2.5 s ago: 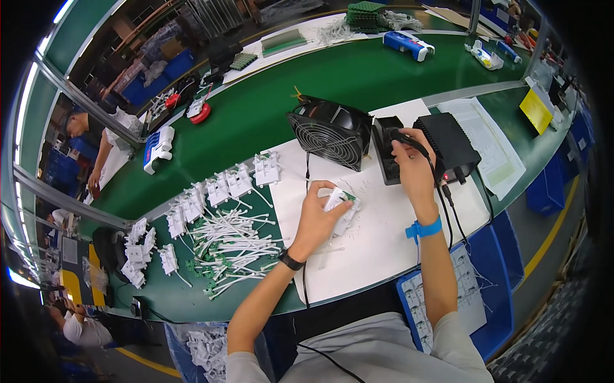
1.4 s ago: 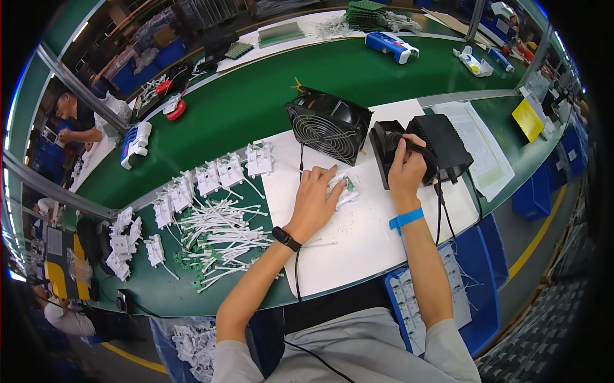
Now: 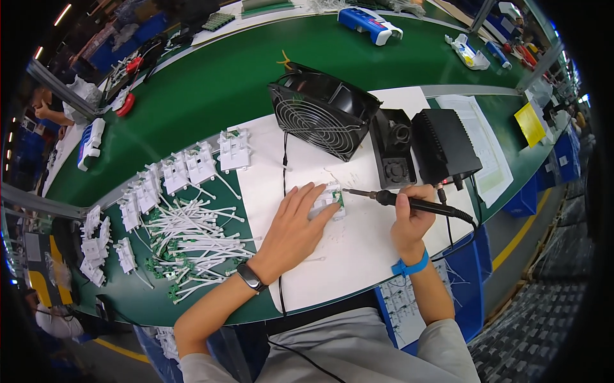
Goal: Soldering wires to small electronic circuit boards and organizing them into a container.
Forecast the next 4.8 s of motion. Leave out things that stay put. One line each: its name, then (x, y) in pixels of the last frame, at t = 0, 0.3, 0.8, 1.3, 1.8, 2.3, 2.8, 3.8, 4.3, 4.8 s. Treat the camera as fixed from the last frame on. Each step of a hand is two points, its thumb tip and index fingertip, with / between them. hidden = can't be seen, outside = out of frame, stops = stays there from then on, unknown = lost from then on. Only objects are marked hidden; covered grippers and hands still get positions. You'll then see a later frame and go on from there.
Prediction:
right hand: (395, 193)/(404, 194) (390, 195)/(400, 196) (389, 196)/(399, 197) (389, 195)/(399, 196) (398, 199)/(405, 200) (388, 203)/(395, 205) (391, 201)/(397, 205) (393, 197)/(397, 200) (399, 195)/(403, 199) (391, 194)/(397, 197)

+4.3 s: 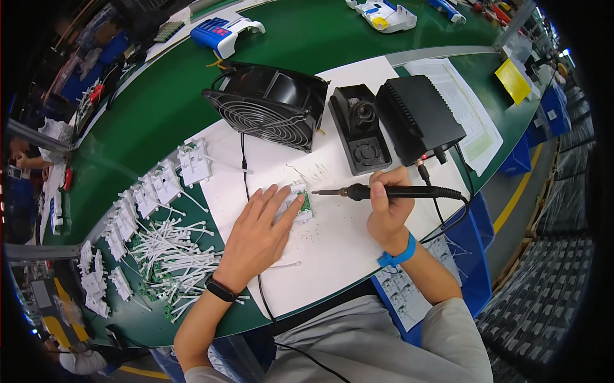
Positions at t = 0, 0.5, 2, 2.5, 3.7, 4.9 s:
black soldering iron: (370, 192) (363, 191) (369, 201) (380, 190) (355, 196) (344, 208)
left hand: (283, 226)/(299, 196) (284, 226)/(299, 196) (285, 225)/(301, 197) (306, 221)/(299, 187) (303, 228)/(295, 204) unknown
right hand: (370, 183)/(377, 186) (361, 183)/(370, 185) (367, 192)/(373, 195) (380, 183)/(384, 180) (354, 198)/(355, 191) (338, 214)/(343, 203)

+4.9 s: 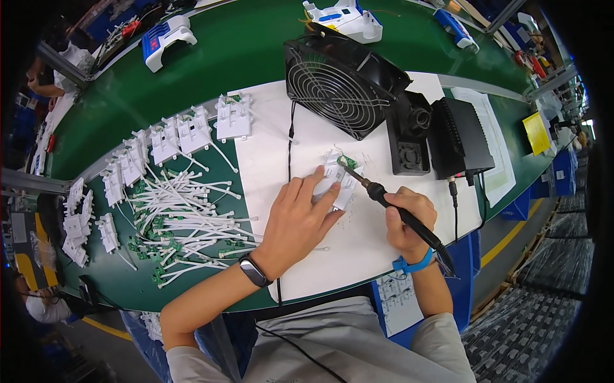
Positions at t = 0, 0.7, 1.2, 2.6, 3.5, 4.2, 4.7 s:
black soldering iron: (388, 201) (386, 198) (406, 201) (404, 201) (429, 126) (431, 122) (436, 134)
white plastic housing with wired circuit board: hidden (337, 180) (339, 180) (338, 180) (336, 180) (348, 184) (198, 177)
right hand: (380, 205)/(387, 196) (378, 203)/(386, 194) (415, 207)/(414, 197) (407, 199)/(408, 196) (427, 121)/(425, 118) (426, 117)/(423, 108) (421, 183)/(423, 163)

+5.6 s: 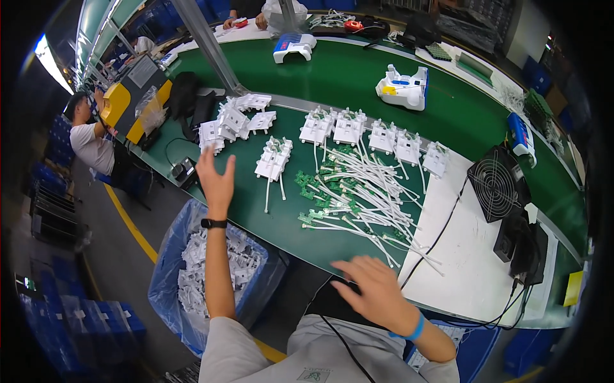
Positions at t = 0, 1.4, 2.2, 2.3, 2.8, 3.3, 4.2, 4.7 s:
white plastic housing: (211, 136) (202, 141) (339, 180) (351, 184) (404, 210) (400, 229) (403, 219) (459, 205)
small green circuit board with white wires: hidden (334, 227) (390, 178) (408, 173) (437, 199) (416, 216) (407, 204) (464, 197)
left hand: (231, 158)/(214, 145) (203, 145)/(189, 136) (312, 160)/(360, 180) (317, 158)/(371, 185) (352, 165)/(411, 201) (375, 185)/(406, 228) (409, 204)/(408, 200) (461, 201)/(460, 193)
right hand: (339, 284)/(338, 266) (329, 230)/(333, 220) (386, 182)/(393, 169) (406, 178)/(411, 165) (440, 217)/(445, 197) (425, 227)/(426, 218) (439, 201)/(433, 191) (452, 237)/(457, 214)

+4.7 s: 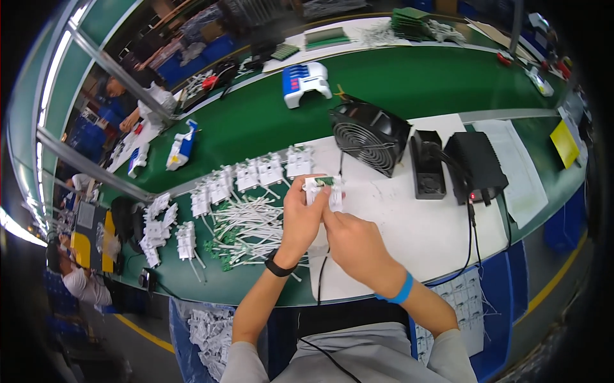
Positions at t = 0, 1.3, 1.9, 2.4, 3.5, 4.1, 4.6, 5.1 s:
black soldering iron: (444, 158) (447, 162) (451, 166) (467, 193) (417, 215) (416, 215) (421, 216) (412, 220)
white plastic housing: (324, 193) (378, 209) (377, 209) (367, 211) (365, 214) (365, 214) (362, 215) (360, 216)
small green circuit board with white wires: (325, 182) (385, 201) (384, 203) (377, 208) (374, 211) (373, 212) (371, 214) (369, 215)
left hand: (325, 188)/(323, 180) (379, 205)/(378, 187) (379, 220)/(376, 187) (366, 225)/(367, 201) (362, 232)/(369, 218) (362, 232)/(369, 219) (357, 231)/(364, 216) (354, 232)/(350, 211)
right hand: (336, 226)/(325, 203) (434, 156)/(436, 151) (439, 156)/(443, 158) (465, 183)/(472, 188) (410, 211)/(423, 210) (411, 212)/(423, 210) (420, 210)/(429, 211) (410, 216)/(418, 215)

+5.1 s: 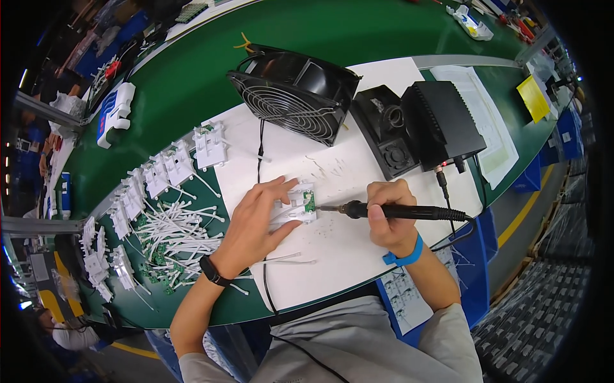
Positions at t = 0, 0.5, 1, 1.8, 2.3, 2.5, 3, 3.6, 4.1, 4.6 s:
black soldering iron: (369, 210) (367, 213) (368, 213) (378, 187) (373, 196) (369, 196) (361, 206) (362, 203) (369, 200) (385, 197)
white plastic housing: (297, 204) (297, 205) (297, 204) (305, 195) (316, 198) stops
small green circuit board with white wires: (309, 201) (309, 201) (309, 201) (312, 188) (321, 180) stops
left hand: (294, 224)/(283, 202) (294, 224)/(282, 204) (295, 222)/(286, 199) (303, 224)/(306, 198) (325, 228)/(315, 205) stops
right hand: (366, 207)/(375, 202) (358, 210)/(371, 205) (362, 210)/(373, 203) (376, 180)/(389, 183) (371, 186)/(385, 189) (362, 190)/(379, 191) (350, 200)/(368, 198) (352, 198)/(372, 197) (361, 193)/(380, 196) (393, 185)/(403, 193)

